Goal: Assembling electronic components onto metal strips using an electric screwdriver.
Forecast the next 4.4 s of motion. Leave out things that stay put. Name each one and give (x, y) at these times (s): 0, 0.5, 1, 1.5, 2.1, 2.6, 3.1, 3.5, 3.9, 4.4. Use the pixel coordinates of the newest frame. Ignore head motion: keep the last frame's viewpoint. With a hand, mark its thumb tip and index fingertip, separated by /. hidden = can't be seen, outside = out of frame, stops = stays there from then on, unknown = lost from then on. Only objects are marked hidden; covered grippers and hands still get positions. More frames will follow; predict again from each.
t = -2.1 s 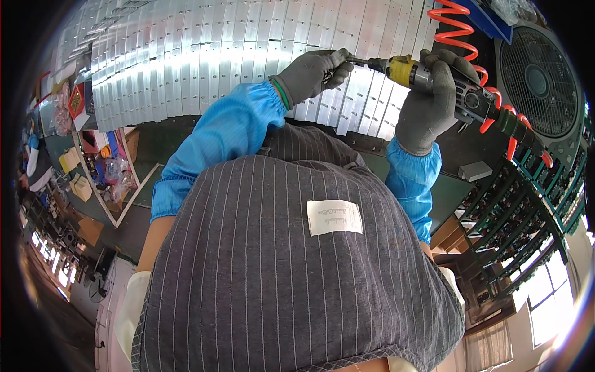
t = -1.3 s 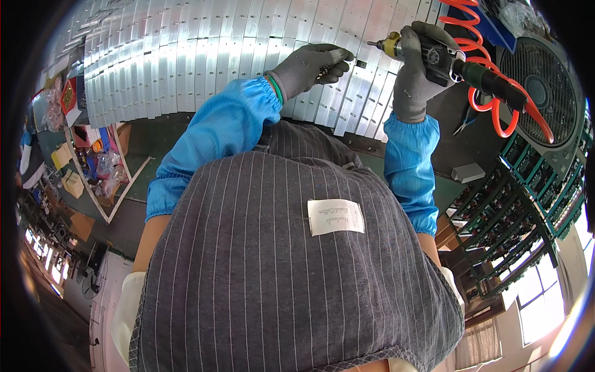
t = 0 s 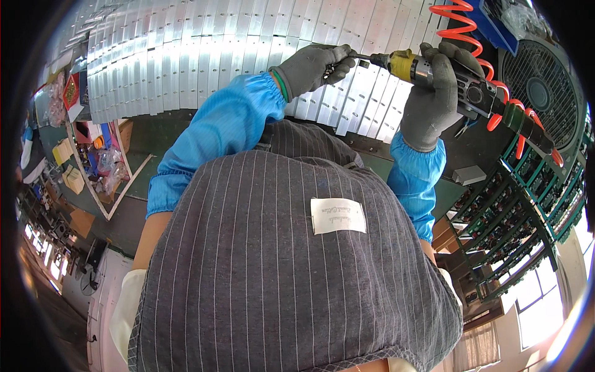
power screwdriver with yellow collar: (460, 87) (461, 75) (444, 65) (462, 89) (467, 110) (471, 98) (465, 83) (455, 80) (456, 73) (474, 113)
handful of small screws: (329, 70) (337, 76) (333, 73) (332, 72) (333, 76) (334, 73) (333, 73) (334, 73) (336, 74) (348, 76)
left hand: (346, 51)/(354, 60) (351, 60)/(361, 65) (350, 60)/(359, 59) (350, 56)/(359, 60) (355, 60)/(362, 67) (352, 57)/(361, 64) (352, 59)/(359, 62) (352, 61)/(359, 63) (353, 59)/(361, 64) (367, 59)/(374, 71)
right hand: (443, 63)/(455, 52) (441, 48)/(452, 46) (416, 37)/(429, 33) (444, 62)/(450, 55) (457, 89)/(463, 82) (462, 74)/(467, 69) (447, 57)/(458, 55) (434, 53)/(450, 50) (433, 49)/(446, 43) (462, 89)/(478, 84)

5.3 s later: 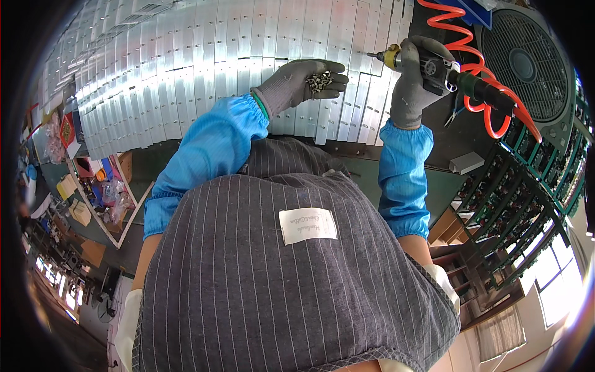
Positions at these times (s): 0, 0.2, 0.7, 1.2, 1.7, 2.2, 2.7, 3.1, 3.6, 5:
power screwdriver with yellow collar: (437, 73) (433, 69) (451, 97) (451, 104) (459, 87) (444, 77) (456, 90) (452, 105) (458, 111) (455, 84)
handful of small screws: (319, 82) (318, 83) (311, 85) (316, 86) (325, 96) (318, 95) (318, 89) (319, 87) (323, 94) (321, 94)
left hand: (327, 65)/(341, 70) (326, 67)/(338, 69) (326, 67)/(336, 66) (332, 66)/(341, 71) (340, 81)/(347, 83) (338, 81)/(342, 79) (335, 73)/(342, 73) (337, 68)/(346, 69) (346, 73)/(350, 83) (339, 81)/(345, 80)
right hand: (409, 47)/(421, 42) (405, 43)/(418, 38) (429, 72)/(448, 61) (439, 84)/(454, 72) (441, 64)/(451, 61) (420, 52)/(433, 47) (432, 62)/(439, 56) (436, 85)/(458, 78) (449, 94)/(462, 83) (435, 59)/(444, 55)

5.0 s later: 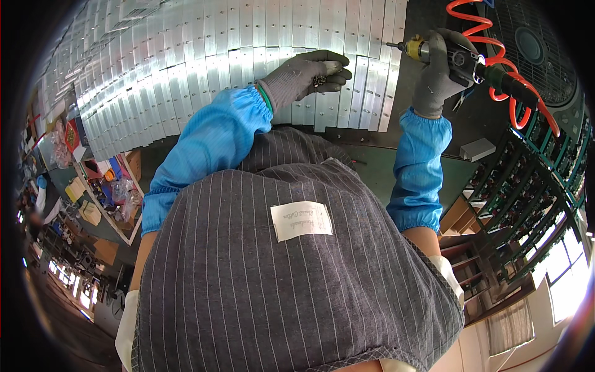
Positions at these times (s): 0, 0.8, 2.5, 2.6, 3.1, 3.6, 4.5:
power screwdriver with yellow collar: (459, 63) (466, 90) (473, 46) (473, 46) (466, 41) (474, 53) (468, 39)
handful of small screws: (319, 81) (324, 79) (321, 78) (322, 78) (323, 76) (315, 70) (329, 76)
left hand: (337, 65)/(343, 65) (343, 51)/(350, 67) (339, 61)/(348, 67) (339, 61)/(349, 66) (338, 59)/(347, 59) (329, 45)/(338, 53) (342, 56)/(351, 64)
right hand: (436, 38)/(445, 32) (447, 70)/(468, 57) (450, 24)/(457, 20) (450, 25)/(459, 21) (439, 16)/(449, 12) (453, 27)/(456, 19) (443, 16)/(452, 11)

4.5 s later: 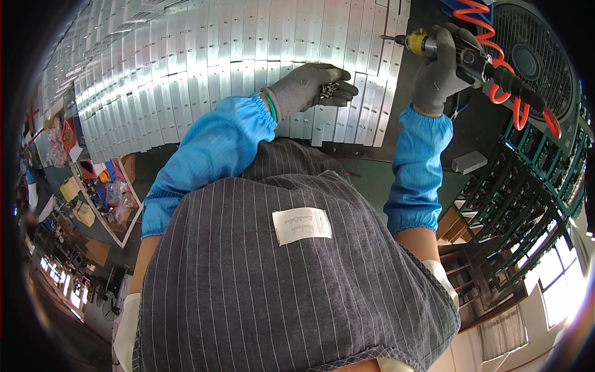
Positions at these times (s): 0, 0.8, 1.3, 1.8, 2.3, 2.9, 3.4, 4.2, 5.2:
power screwdriver with yellow collar: (465, 59) (453, 50) (449, 46) (465, 68) (460, 76) (456, 71) (442, 90) (445, 42) (436, 33)
handful of small screws: (327, 90) (323, 90) (319, 86) (310, 77) (313, 78) (315, 78) (320, 75) (312, 81) (309, 82)
left hand: (341, 71)/(350, 79) (339, 70)/(347, 75) (335, 65)/(346, 73) (324, 53)/(336, 57) (328, 58)/(339, 61) (328, 55)/(339, 62) (321, 50)/(335, 52) (326, 62)/(336, 63) (324, 65)/(334, 63)
right hand: (443, 36)/(452, 31) (423, 24)/(436, 18) (421, 23)/(432, 16) (445, 43)/(458, 35) (438, 55)/(445, 42) (436, 50)/(444, 40) (430, 64)/(446, 52) (417, 19)/(427, 14) (402, 11)/(412, 4)

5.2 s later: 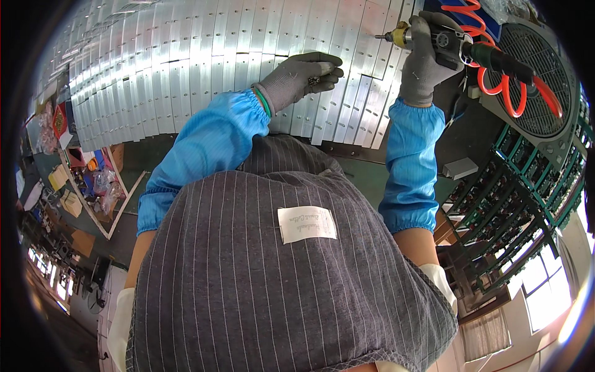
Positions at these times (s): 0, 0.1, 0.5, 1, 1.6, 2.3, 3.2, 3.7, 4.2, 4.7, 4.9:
power screwdriver with yellow collar: (446, 46) (442, 44) (455, 75) (454, 65) (439, 47) (450, 61) (442, 61) (434, 38) (433, 33) (417, 41) (421, 34)
handful of small screws: (313, 81) (313, 80) (314, 75) (314, 76) (312, 76) (311, 71) (312, 67) (306, 72) (307, 72) (304, 72) (301, 72)
left hand: (330, 65)/(339, 63) (331, 64)/(338, 63) (327, 53)/(335, 64) (329, 55)/(338, 67) (327, 57)/(338, 59) (319, 50)/(332, 54) (319, 44)/(334, 52) (317, 48)/(330, 55) (318, 53)/(331, 54) (316, 50)/(326, 52) (314, 49)/(323, 52)
right hand: (416, 21)/(427, 16) (416, 20)/(425, 16) (434, 51)/(455, 37) (433, 39)/(447, 32) (409, 22)/(423, 15) (418, 33)/(434, 25) (412, 34)/(432, 25) (404, 16)/(419, 10) (400, 8)/(413, 1) (380, 16)/(393, 8) (388, 11)/(399, 2)

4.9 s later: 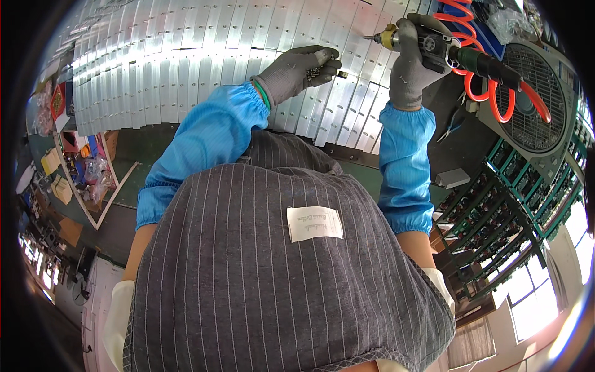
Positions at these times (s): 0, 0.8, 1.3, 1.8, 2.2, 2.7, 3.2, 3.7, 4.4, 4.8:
power screwdriver with yellow collar: (435, 50) (447, 79) (435, 50) (438, 48) (430, 45) (426, 52) (425, 43) (445, 68) (427, 34) (412, 27)
handful of small screws: (312, 73) (313, 73) hidden hidden hidden hidden hidden (310, 68) (303, 69) (302, 67)
left hand: (328, 52)/(335, 56) (332, 49)/(338, 65) (328, 50)/(332, 66) (329, 52)/(332, 67) (327, 54)/(333, 61) (327, 55)/(332, 58) (321, 54)/(330, 55) (324, 47)/(332, 58) (315, 50)/(326, 53) (315, 49)/(326, 48)
right hand: (407, 25)/(418, 18) (428, 50)/(444, 40) (409, 24)/(421, 16) (412, 22)/(423, 17) (402, 18)/(417, 12) (397, 24)/(415, 18) (392, 20)/(408, 11) (422, 43)/(438, 32) (398, 11)/(409, 5) (377, 6)/outside

